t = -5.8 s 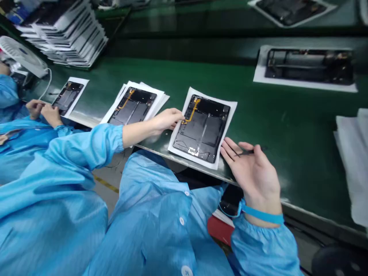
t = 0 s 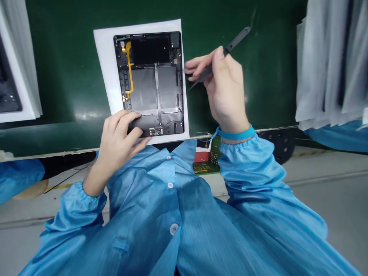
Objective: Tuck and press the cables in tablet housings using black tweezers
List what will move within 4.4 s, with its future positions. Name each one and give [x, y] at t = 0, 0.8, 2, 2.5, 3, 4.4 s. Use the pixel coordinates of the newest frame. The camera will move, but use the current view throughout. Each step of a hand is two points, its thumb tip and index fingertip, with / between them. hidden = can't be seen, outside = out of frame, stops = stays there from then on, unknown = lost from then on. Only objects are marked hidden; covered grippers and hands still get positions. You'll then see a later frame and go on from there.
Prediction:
black tweezers: [221, 56] [191, 96] [207, 120] [196, 122] [193, 122] [207, 107]
black tablet housing on white sheet: [149, 84] [149, 80] [152, 75] [153, 80] [153, 78] [150, 83]
left hand: [147, 136]/[139, 136] [161, 134]/[163, 128] [158, 137]/[165, 128] [159, 135]/[160, 131] [161, 136]/[158, 130] [159, 136]/[166, 126]
right hand: [221, 48]/[196, 79] [181, 99]/[176, 117] [191, 120]/[182, 125] [179, 123]/[174, 129] [177, 123]/[171, 128] [193, 108]/[186, 119]

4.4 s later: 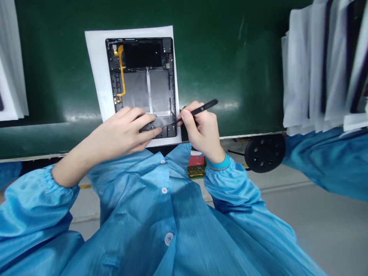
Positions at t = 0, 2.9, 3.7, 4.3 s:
black tweezers: [197, 111] [195, 80] [165, 124] [164, 123]
black tablet housing on white sheet: [143, 86] [113, 95] [113, 90] [113, 89]
left hand: [150, 139]/[157, 129] [84, 107]/[59, 66] [131, 142]/[140, 137] [135, 144]/[140, 134]
right hand: [183, 111]/[178, 123] [188, 73]/[175, 95] [149, 126]/[147, 133] [148, 124]/[146, 132]

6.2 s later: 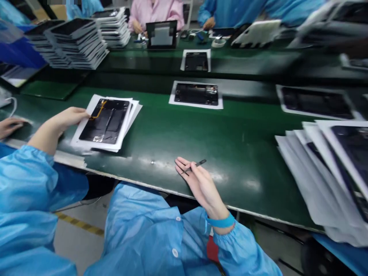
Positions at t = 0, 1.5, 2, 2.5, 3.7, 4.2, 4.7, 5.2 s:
black tweezers: [194, 166] [221, 168] [230, 164] [239, 160] [199, 172] [210, 177] [209, 185] [201, 184]
black tablet housing on white sheet: [197, 94] hidden [290, 142] [186, 159] [182, 151] stops
right hand: [193, 162]/[187, 170] [218, 164]/[200, 171] [217, 153]/[216, 161] [227, 158]/[219, 165] [191, 171]/[187, 180] [201, 174]/[194, 181] [197, 180]/[194, 184] [190, 181]/[183, 185]

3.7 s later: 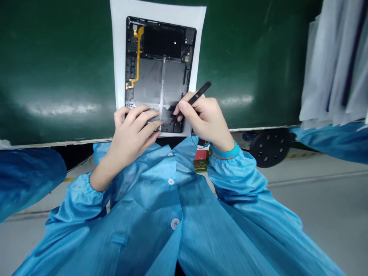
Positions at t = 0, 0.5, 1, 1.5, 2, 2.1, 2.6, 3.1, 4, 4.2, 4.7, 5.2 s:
black tweezers: [192, 100] [209, 103] [207, 115] [195, 119] [194, 118] [194, 118] [194, 119] [195, 118] [198, 108] [201, 107] [211, 111] [205, 110]
left hand: [159, 131]/[162, 124] [157, 130]/[162, 126] [155, 130]/[166, 129] [156, 130]/[158, 124] [163, 127]/[155, 126] [163, 127]/[155, 125] [156, 135]/[159, 124] [154, 135]/[158, 124] [151, 132]/[163, 125] [152, 133]/[163, 125] [155, 134]/[167, 126] [160, 133]/[169, 122]
right hand: [180, 103]/[175, 119] [196, 103]/[184, 117] [191, 114]/[184, 121] [181, 119]/[170, 126] [181, 117]/[170, 125] [180, 117]/[170, 125] [180, 119]/[172, 125] [180, 118]/[171, 124] [187, 110]/[177, 119] [190, 109]/[179, 118] [198, 115]/[188, 121] [192, 112]/[180, 121]

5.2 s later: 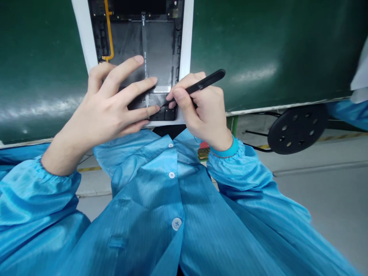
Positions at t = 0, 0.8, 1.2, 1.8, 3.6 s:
black tweezers: [194, 87] [206, 83] [194, 91] [196, 90] [156, 40]
black tablet housing on white sheet: [138, 43] [138, 45] [139, 45] [138, 43] [6, 28]
left hand: [145, 124]/[156, 109] [148, 123]/[157, 109] [150, 124]/[151, 108] [144, 124]/[148, 108] outside
right hand: [174, 92]/[167, 107] [184, 88]/[173, 105] [176, 93]/[168, 105] [176, 95]/[167, 104] outside/[147, 74]

